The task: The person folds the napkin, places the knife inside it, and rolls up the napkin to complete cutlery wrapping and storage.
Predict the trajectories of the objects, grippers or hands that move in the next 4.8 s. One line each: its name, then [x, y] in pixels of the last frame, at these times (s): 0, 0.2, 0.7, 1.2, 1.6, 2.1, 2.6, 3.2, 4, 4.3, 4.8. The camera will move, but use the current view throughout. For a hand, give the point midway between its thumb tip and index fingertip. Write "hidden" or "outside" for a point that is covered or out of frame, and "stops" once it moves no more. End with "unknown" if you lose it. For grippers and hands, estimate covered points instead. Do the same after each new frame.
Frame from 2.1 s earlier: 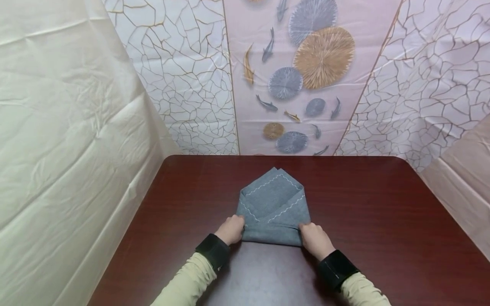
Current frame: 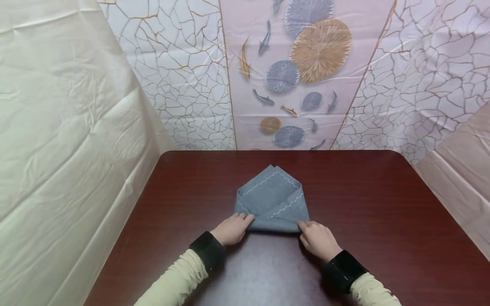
gray-blue cloth napkin: [272, 203] [272, 205] [273, 208] [274, 206] [273, 206] [274, 208] [274, 206] [274, 206] [273, 212] stops
left hand: [254, 222] [254, 222] [248, 217] [246, 214] [247, 215] [252, 221] [262, 224] [257, 223] [252, 228] [249, 228] [246, 225]
right hand: [303, 227] [305, 226] [310, 219] [311, 217] [311, 217] [311, 223] [298, 223] [298, 222] [309, 230] stops

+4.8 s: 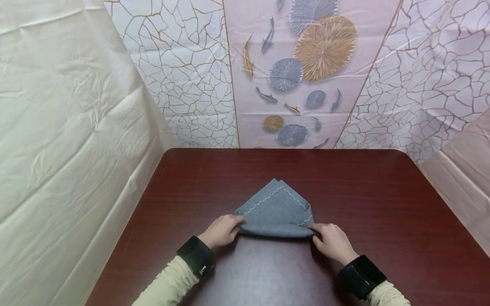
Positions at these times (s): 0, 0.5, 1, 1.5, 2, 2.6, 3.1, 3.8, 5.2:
gray-blue cloth napkin: [275, 212] [275, 212] [275, 210] [275, 209] [275, 208] [275, 208] [274, 207] [275, 206] [276, 226]
left hand: [248, 223] [247, 214] [245, 209] [245, 206] [246, 206] [247, 204] [259, 220] [253, 216] [248, 231]
right hand: [314, 230] [314, 220] [315, 213] [315, 208] [313, 208] [313, 207] [300, 218] [305, 219] [314, 234]

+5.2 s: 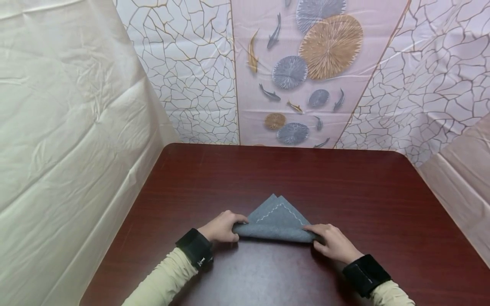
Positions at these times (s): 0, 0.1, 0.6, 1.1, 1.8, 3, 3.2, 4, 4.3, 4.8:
left hand: [248, 228] [247, 227] [246, 216] [245, 206] [245, 205] [246, 223] [245, 225] [245, 210] [245, 206] [258, 210]
right hand: [313, 232] [313, 231] [314, 221] [312, 208] [313, 210] [309, 229] [310, 231] [310, 215] [309, 211] [300, 208]

